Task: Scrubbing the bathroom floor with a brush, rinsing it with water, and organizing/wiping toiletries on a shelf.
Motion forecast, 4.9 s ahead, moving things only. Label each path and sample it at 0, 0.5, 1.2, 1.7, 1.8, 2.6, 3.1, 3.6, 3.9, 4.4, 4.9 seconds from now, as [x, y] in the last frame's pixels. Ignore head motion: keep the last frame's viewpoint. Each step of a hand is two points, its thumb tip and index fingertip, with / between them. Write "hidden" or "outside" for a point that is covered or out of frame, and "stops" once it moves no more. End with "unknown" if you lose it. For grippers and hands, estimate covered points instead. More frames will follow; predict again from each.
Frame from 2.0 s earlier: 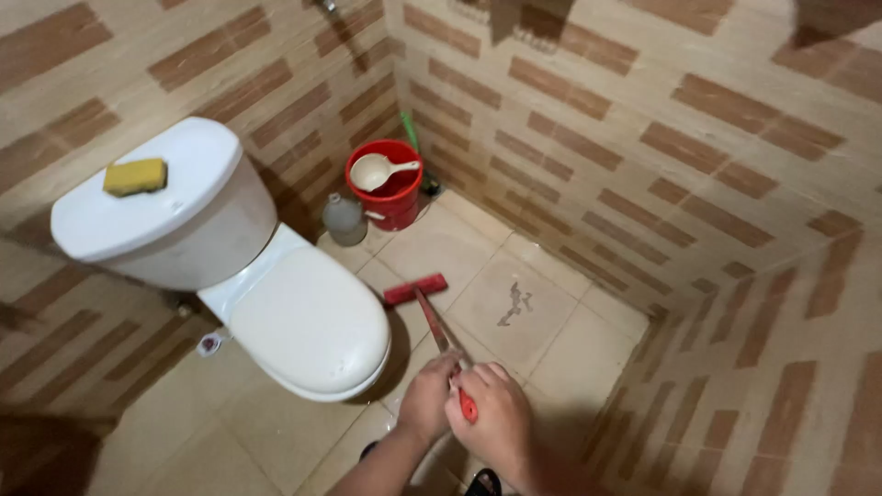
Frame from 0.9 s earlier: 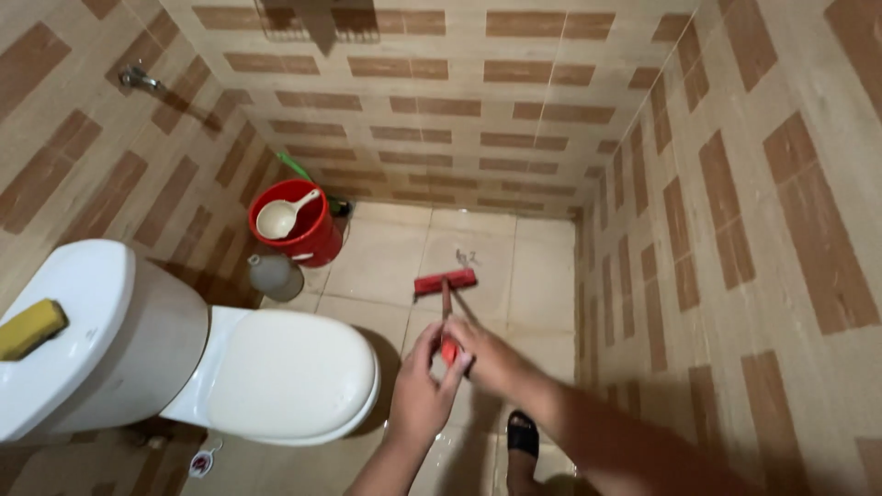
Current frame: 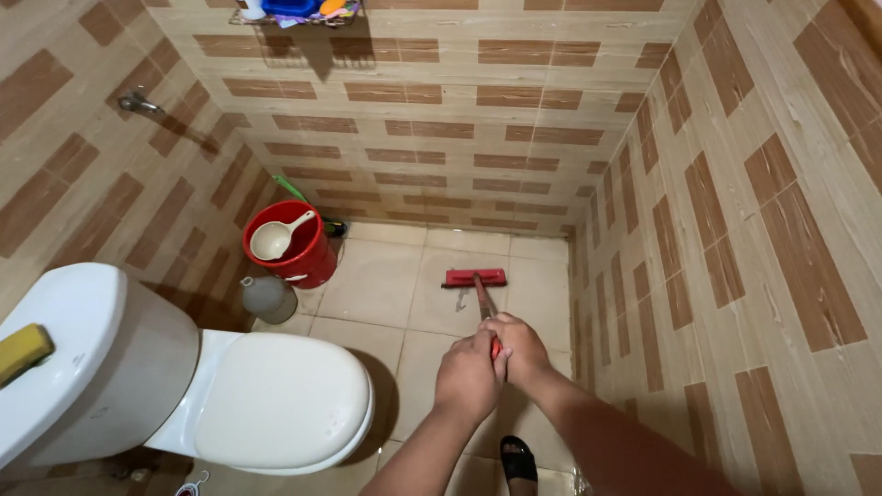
red long-handled floor brush: [484, 298] [497, 277] [537, 261] [555, 244] [549, 240] [470, 224] [553, 248] [494, 241] [408, 256] [458, 255] [496, 271]
left hand: [507, 351]/[488, 338] [513, 334]/[500, 326] [551, 314]/[542, 306] [570, 300]/[559, 286] [555, 290]/[547, 276] [489, 275]/[479, 261] [568, 309]/[559, 292] [499, 300]/[489, 282] [422, 293]/[400, 280] [495, 292]/[475, 276] [531, 321]/[517, 295]
right hand: [490, 338]/[480, 332] [500, 317]/[492, 313] [539, 306]/[532, 292] [557, 287]/[551, 281] [549, 282]/[543, 277] [470, 268]/[464, 265] [550, 297]/[550, 299] [499, 291]/[490, 279] [405, 296]/[401, 287] [479, 292]/[474, 280] [512, 290]/[510, 290]

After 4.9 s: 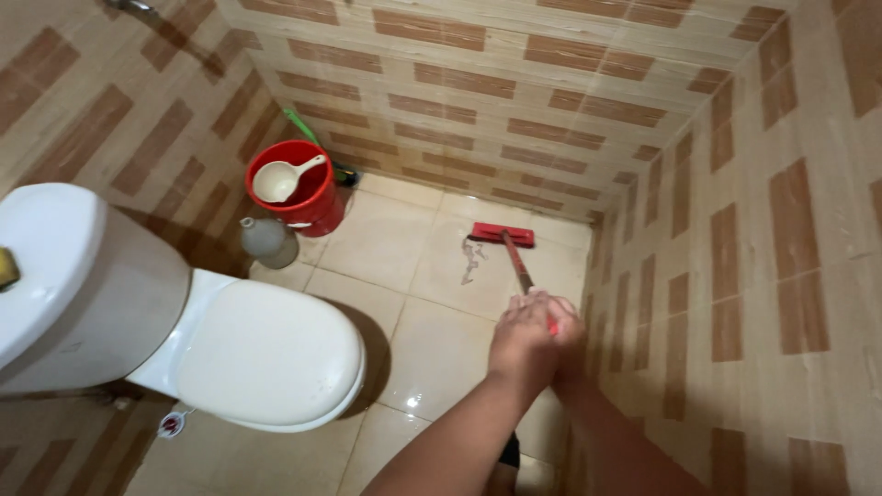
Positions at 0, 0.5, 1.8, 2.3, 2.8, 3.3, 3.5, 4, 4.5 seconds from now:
red long-handled floor brush: [518, 265] [380, 270] [409, 228] [439, 234] [434, 208] [459, 189] [421, 188] [532, 206] [462, 181]
left hand: [550, 327]/[538, 294] [449, 327]/[408, 292] [461, 236]/[456, 220] [504, 250]/[501, 237] [490, 211]/[492, 219] [515, 193]/[514, 191] [467, 202]/[464, 188] [573, 218]/[569, 207] [496, 194]/[497, 197]
right hand: [533, 290]/[532, 288] [421, 308]/[419, 290] [484, 209]/[503, 202] [530, 213]/[558, 206] [521, 178]/[543, 170] [535, 181]/[556, 177] [490, 187]/[511, 177] [641, 172]/[668, 173] [531, 181]/[541, 172]

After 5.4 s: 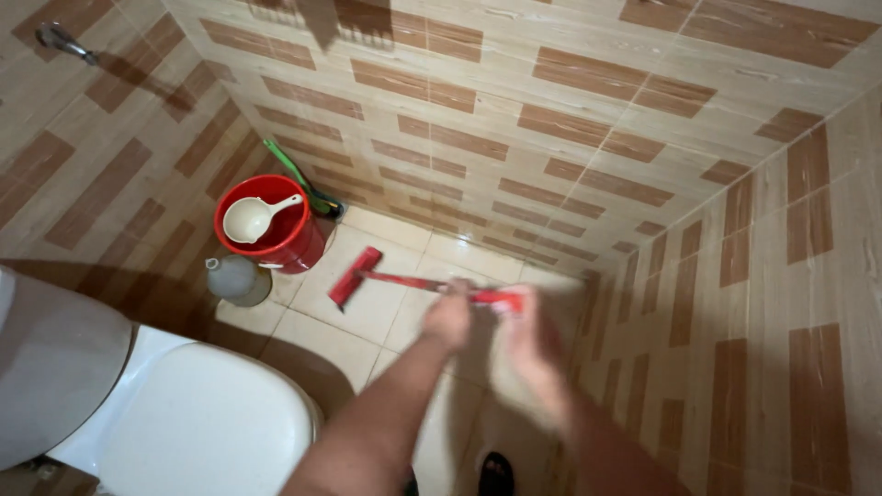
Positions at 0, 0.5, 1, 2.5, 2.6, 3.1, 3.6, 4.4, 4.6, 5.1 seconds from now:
red long-handled floor brush: [420, 284] [518, 276] [462, 263] [437, 197] [457, 201] [379, 197] [388, 193] [381, 209] [386, 221] [366, 223]
left hand: [468, 299]/[469, 290] [586, 278]/[587, 278] [515, 271]/[512, 265] [480, 194]/[477, 193] [515, 199]/[506, 200] [419, 207]/[415, 203] [421, 208]/[412, 199] [422, 244]/[417, 238] [430, 258]/[425, 252] [401, 248]/[395, 241]
right hand: [505, 308]/[510, 296] [644, 256]/[669, 249] [558, 258]/[568, 249] [509, 162]/[522, 156] [545, 148]/[553, 145] [421, 197]/[432, 184] [415, 190]/[429, 175] [423, 250]/[434, 230] [429, 240]/[440, 235] [385, 245]/[391, 243]

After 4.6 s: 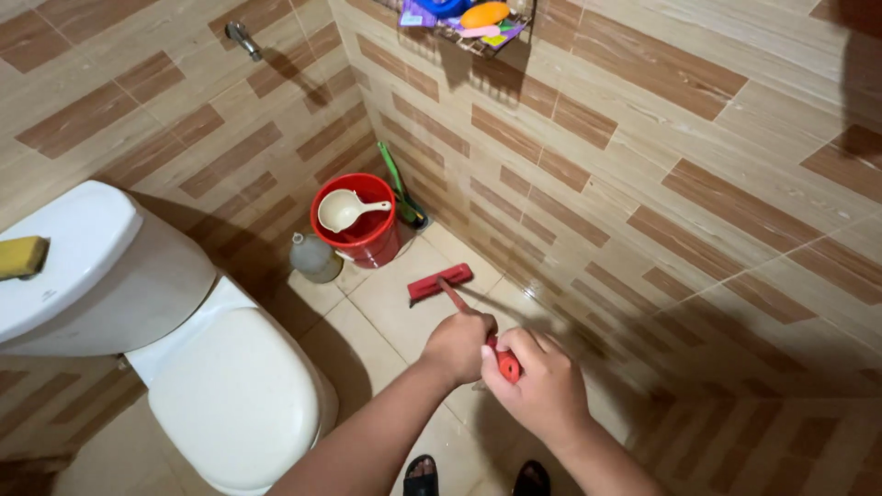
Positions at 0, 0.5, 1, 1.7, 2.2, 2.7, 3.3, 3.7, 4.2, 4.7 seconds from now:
red long-handled floor brush: [455, 299] [434, 294] [432, 294] [427, 310] [466, 358] [440, 432] outside outside outside [375, 370]
left hand: [488, 347]/[485, 336] [462, 326]/[458, 314] [462, 313]/[455, 300] [463, 354]/[459, 340] [484, 411]/[486, 387] [446, 484]/[455, 446] outside outside [340, 440]/[347, 403] [275, 286]/[286, 275]
right hand: [490, 346]/[503, 344] [443, 334]/[450, 332] [426, 310]/[440, 313] [432, 352]/[445, 351] [455, 416]/[469, 408] [404, 484]/[416, 480] outside outside outside [306, 348]/[327, 342]

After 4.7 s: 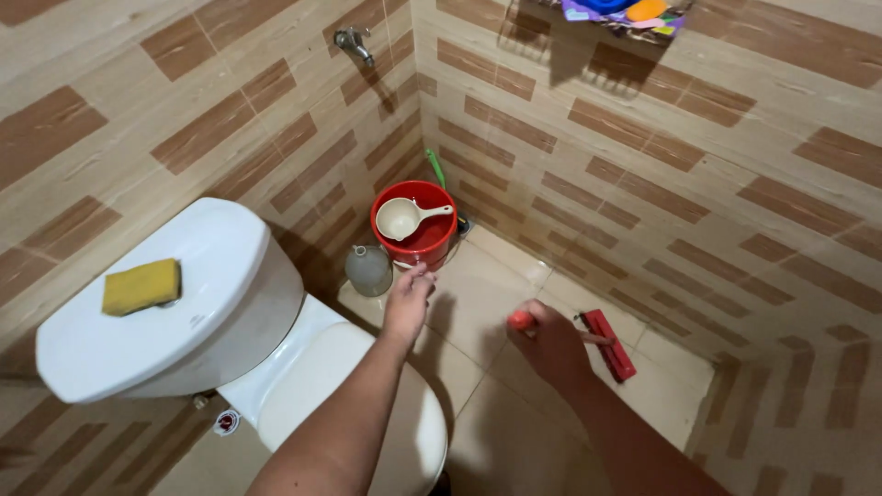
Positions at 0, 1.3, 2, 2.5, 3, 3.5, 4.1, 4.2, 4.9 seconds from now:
red long-handled floor brush: [590, 338] [458, 189] [452, 191] [458, 195] [485, 203] [571, 249] [679, 368] [681, 393] [703, 485]
cream plastic water dipper: [401, 218] [401, 218] [386, 218] [395, 226] [427, 213] [423, 245] [426, 267] [436, 276] [550, 298]
left hand: [429, 276]/[426, 266] [437, 208]/[430, 205] [429, 213]/[419, 217] [400, 237]/[398, 237] [426, 243]/[419, 239] [425, 265]/[412, 282] [420, 307]/[404, 325] [427, 320]/[408, 332] [560, 373]/[537, 362]
right hand: [506, 326]/[521, 319] [462, 199]/[464, 193] [455, 199]/[458, 193] [460, 203]/[463, 198] [490, 215]/[494, 210] [567, 256]/[575, 247] [643, 368]/[645, 365] [639, 394]/[641, 388] outside/[673, 487]

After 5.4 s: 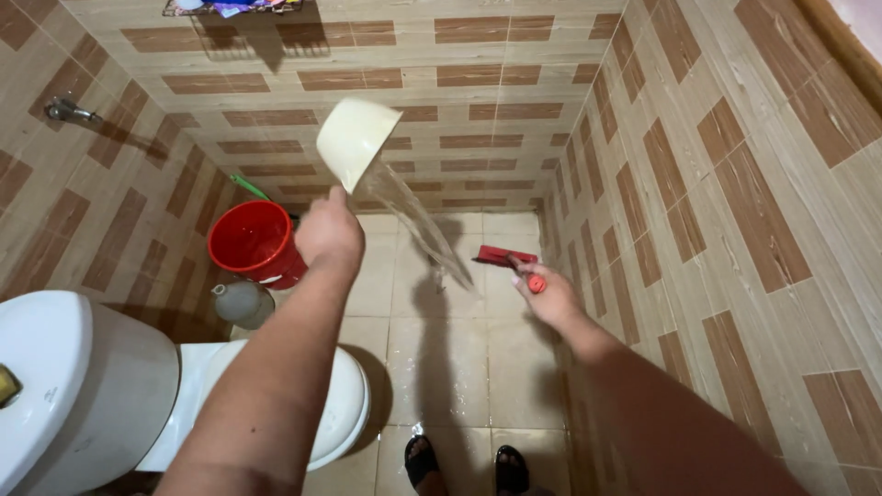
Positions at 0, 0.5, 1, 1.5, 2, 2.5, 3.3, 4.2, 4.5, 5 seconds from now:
red long-handled floor brush: [517, 265] [527, 263] [515, 271] [502, 271] [486, 263] [429, 259] [432, 219] [350, 230] [309, 303] outside
cream plastic water dipper: [354, 141] [284, 201] [279, 289] [312, 352] [221, 225] [249, 228] stops
left hand: [337, 209]/[339, 201] [297, 253]/[284, 257] [294, 323]/[302, 330] [283, 368]/[300, 369] [177, 221]/[189, 220] [311, 325]/[310, 320] [342, 283]/[340, 277] [359, 276]/[348, 271] [336, 329]/[305, 317] outside
right hand: [513, 282]/[521, 270] [540, 272]/[547, 262] [522, 299]/[529, 288] [508, 302]/[517, 290] [490, 299]/[501, 287] [441, 270]/[441, 266] [467, 201]/[472, 200] [331, 198]/[338, 188] [281, 289]/[278, 274] outside

